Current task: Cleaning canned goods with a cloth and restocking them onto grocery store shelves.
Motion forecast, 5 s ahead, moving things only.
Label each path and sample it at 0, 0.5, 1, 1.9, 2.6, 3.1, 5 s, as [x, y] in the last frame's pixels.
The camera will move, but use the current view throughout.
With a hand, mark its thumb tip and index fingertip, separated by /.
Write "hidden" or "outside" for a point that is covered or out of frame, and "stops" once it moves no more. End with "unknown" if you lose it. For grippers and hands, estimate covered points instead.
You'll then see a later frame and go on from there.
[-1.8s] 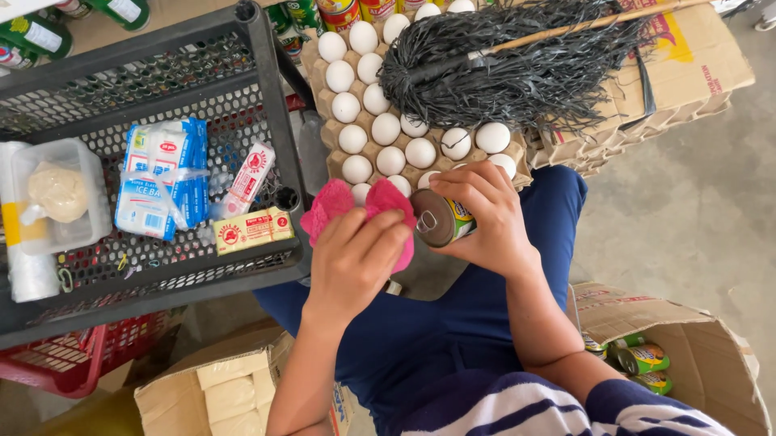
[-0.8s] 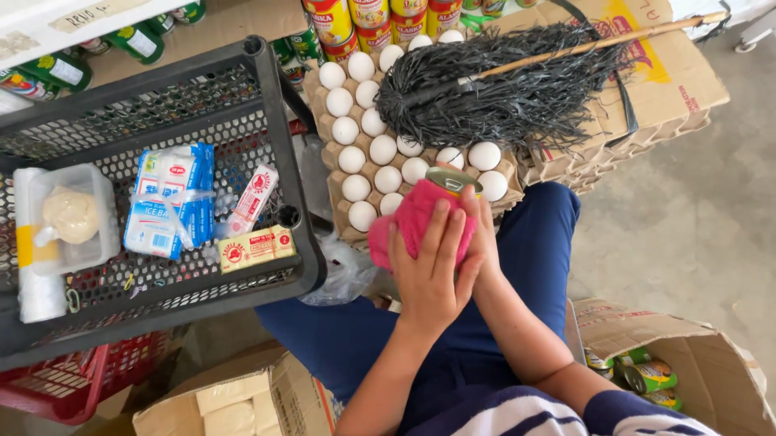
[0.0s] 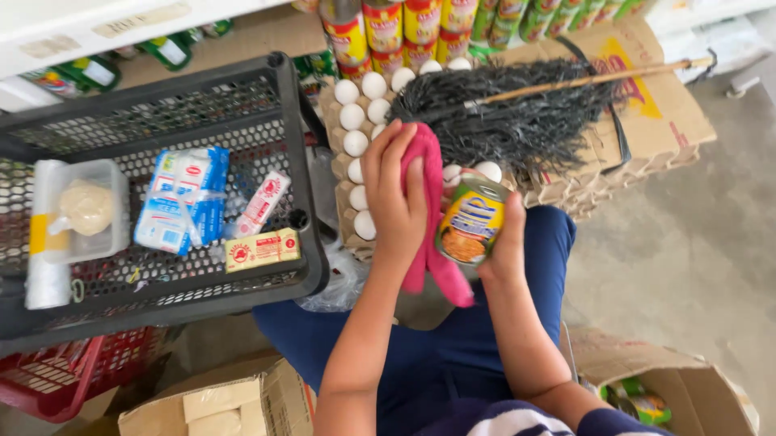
pink cleaning cloth: [427, 212] [397, 159] [412, 159] stops
green and yellow Argentina Giniling can: [472, 223] [496, 207] [360, 218] outside outside outside hidden
left hand: [419, 159]/[415, 129] [432, 194]/[417, 153] [389, 246]/[340, 178] outside outside outside unknown
right hand: [518, 190]/[468, 174] [536, 178]/[489, 157] [390, 176]/[374, 142] [147, 3]/outside [166, 13]/outside [173, 31]/outside [696, 416]/[689, 418]

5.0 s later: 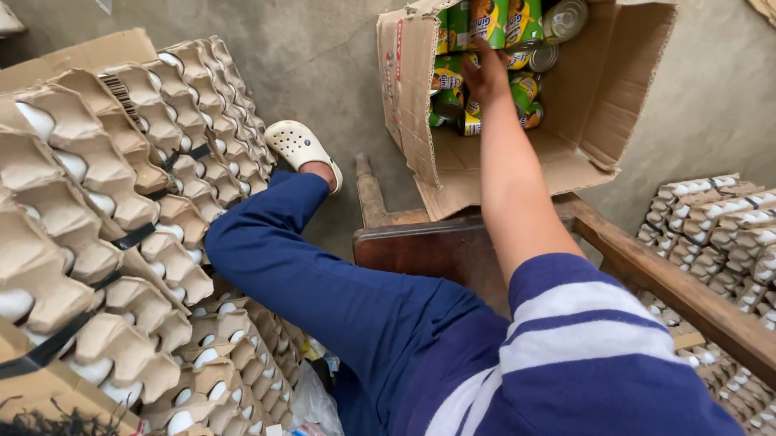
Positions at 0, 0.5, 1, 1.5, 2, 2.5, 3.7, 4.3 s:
green and yellow Argentina Giniling can: [487, 23] [517, 48] [516, 85] [202, 338] outside outside outside outside
right hand: [478, 38]/[481, 41] [514, 53]/[499, 72] [525, 95]/[514, 85] [241, 326]/[170, 325] outside outside outside outside

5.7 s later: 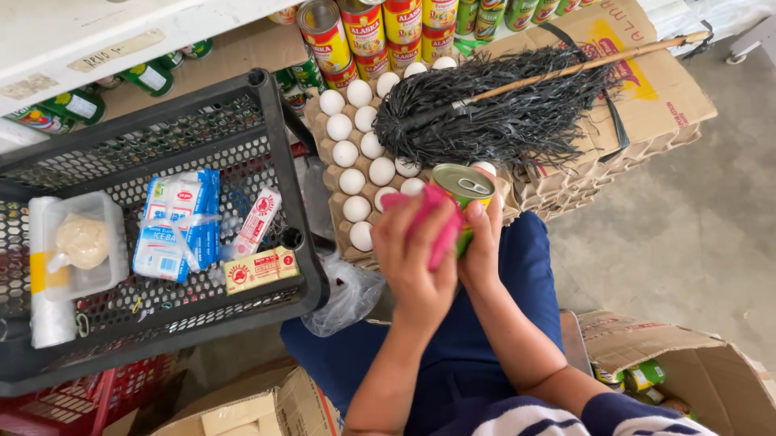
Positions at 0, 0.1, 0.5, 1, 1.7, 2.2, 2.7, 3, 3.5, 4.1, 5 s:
pink cleaning cloth: [430, 223] [423, 216] [433, 232] [429, 232] [430, 218] [425, 230] [426, 245] [420, 230] [426, 246] [422, 254] [419, 241]
green and yellow Argentina Giniling can: [461, 203] [458, 211] [459, 200] [462, 196] [459, 201] [460, 196] [452, 207] [455, 220] [456, 208] [456, 212] [459, 203]
left hand: [454, 232]/[447, 203] [434, 208]/[425, 177] [465, 240]/[460, 216] [461, 240]/[456, 212] [449, 223]/[441, 198] [466, 233]/[462, 212] [465, 248]/[459, 226] [431, 207]/[424, 189] [457, 248]/[453, 241] [441, 248]/[427, 241] [470, 244]/[472, 227]
right hand: [483, 205]/[472, 176] [490, 203]/[467, 178] [478, 205]/[468, 176] [488, 200]/[450, 189] [477, 203]/[458, 175] [488, 199]/[459, 174] [488, 197]/[450, 177] [489, 198]/[455, 178] [487, 197]/[459, 177] [506, 189]/[463, 171] [494, 193]/[454, 172]

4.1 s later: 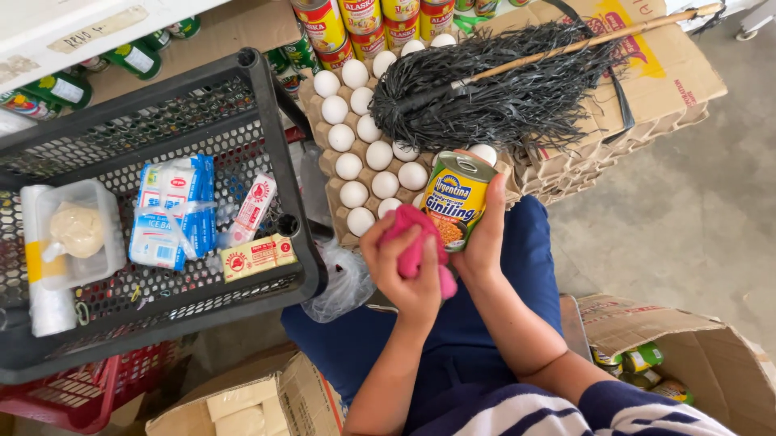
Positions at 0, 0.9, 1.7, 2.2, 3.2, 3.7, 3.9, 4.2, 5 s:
pink cleaning cloth: [418, 245] [415, 232] [418, 218] [417, 221] [419, 248] [417, 235] [414, 236] [424, 225] [407, 230]
green and yellow Argentina Giniling can: [453, 201] [457, 192] [444, 195] [451, 202] [451, 210] [445, 195] [451, 212] [455, 208] [446, 218]
left hand: [438, 239]/[424, 231] [468, 235]/[470, 218] [428, 210]/[408, 191] [428, 209]/[416, 188] [411, 193]/[409, 175] [445, 227]/[434, 205] [420, 199]/[411, 184] [439, 218]/[428, 208] [429, 213]/[417, 204]
right hand: [506, 177]/[462, 158] [493, 182]/[452, 160] [459, 186]/[450, 163] [465, 187]/[447, 171] [478, 190]/[448, 173] [454, 199]/[445, 166] [472, 198]/[445, 166] [479, 190]/[452, 163] [455, 215]/[437, 172]

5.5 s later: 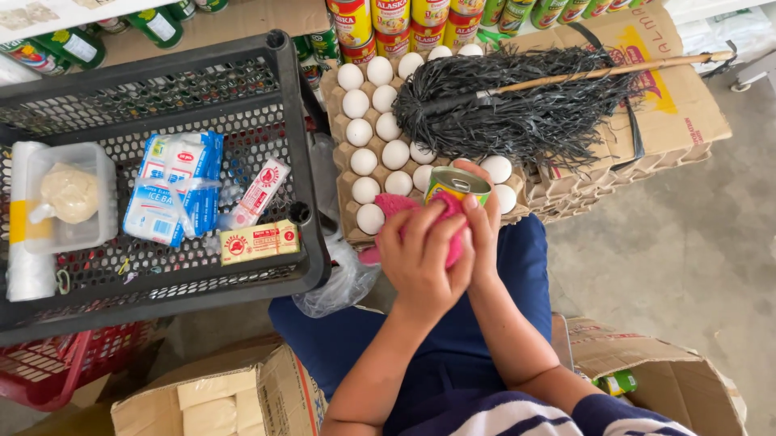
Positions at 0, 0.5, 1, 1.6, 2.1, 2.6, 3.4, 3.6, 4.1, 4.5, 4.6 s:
pink cleaning cloth: [424, 228] [432, 231] [419, 257] [442, 233] [439, 235] [437, 243] [428, 238] [441, 257] [443, 257] [431, 254] [455, 263]
green and yellow Argentina Giniling can: [457, 200] [458, 202] [458, 214] [466, 187] [468, 186] [465, 186] [470, 193] stops
left hand: [465, 228]/[456, 214] [457, 222]/[448, 206] [420, 196]/[423, 188] [456, 227]/[440, 212] [461, 227]/[454, 209] [460, 237]/[458, 219] [441, 230]/[434, 216] [471, 250]/[464, 235] [473, 252]/[468, 236] [455, 235]/[449, 218] [471, 258]/[468, 240]
right hand: [469, 196]/[461, 164] [492, 194]/[452, 166] [504, 187]/[457, 169] [502, 177]/[450, 165] [502, 178]/[450, 170] [496, 177]/[449, 171] stops

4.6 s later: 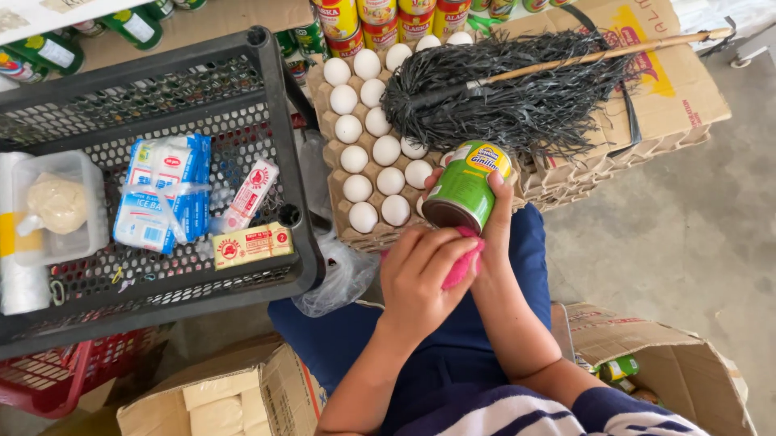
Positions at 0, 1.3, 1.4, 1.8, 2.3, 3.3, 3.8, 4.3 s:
pink cleaning cloth: [455, 259] [425, 256] [443, 258] [398, 255] [437, 257] [437, 244] [414, 253] [418, 241]
green and yellow Argentina Giniling can: [468, 185] [463, 184] [464, 184] [461, 185] [459, 190] [454, 202] [449, 208] [443, 214]
left hand: [472, 254]/[469, 236] [459, 242]/[455, 227] [465, 255]/[464, 238] [460, 247]/[458, 232] [462, 247]/[456, 235] [445, 242]/[445, 222] [433, 247]/[433, 232] [426, 231]/[421, 222]
right hand: [498, 173]/[452, 162] [491, 174]/[446, 163] [492, 172]/[446, 162] [489, 175]/[444, 163] [484, 176]/[444, 168] [435, 203]/[452, 168] [428, 214]/[446, 174] [424, 224]/[434, 180]

